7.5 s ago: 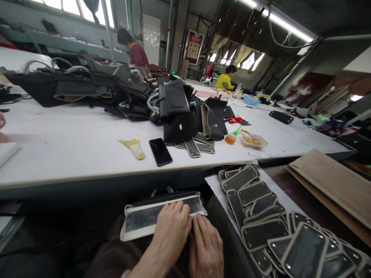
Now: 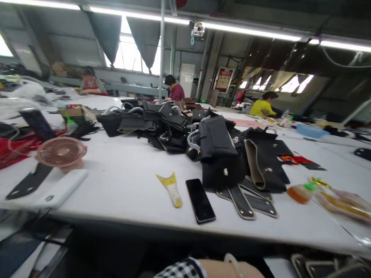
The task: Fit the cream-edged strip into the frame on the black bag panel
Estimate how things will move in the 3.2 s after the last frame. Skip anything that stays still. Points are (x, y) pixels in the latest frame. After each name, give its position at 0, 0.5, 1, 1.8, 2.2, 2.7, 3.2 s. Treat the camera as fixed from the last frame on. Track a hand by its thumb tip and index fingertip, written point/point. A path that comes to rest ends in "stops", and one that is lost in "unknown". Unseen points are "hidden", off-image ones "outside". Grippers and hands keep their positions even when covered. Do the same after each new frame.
yellow forked scraper tool: (171, 188) (171, 188) (213, 200) outside outside outside outside

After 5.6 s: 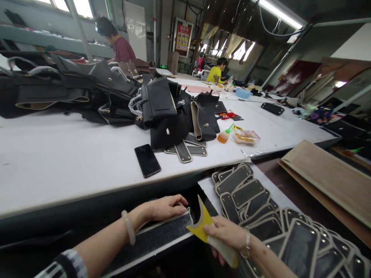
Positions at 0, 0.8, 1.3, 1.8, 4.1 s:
black bag with cream-edged strip: (152, 242) (159, 236) (161, 235) (150, 245) (148, 243)
yellow forked scraper tool: (211, 232) (196, 209) (197, 212) (193, 225) (183, 199)
left hand: (188, 212)/(188, 208) (187, 209)/(193, 205) (187, 208)/(190, 213) (186, 206)/(190, 211) (93, 254)/(113, 235)
right hand: (204, 223)/(206, 237) (189, 195)/(199, 199) (188, 197)/(197, 202) (188, 207)/(196, 217) (181, 206)/(179, 197)

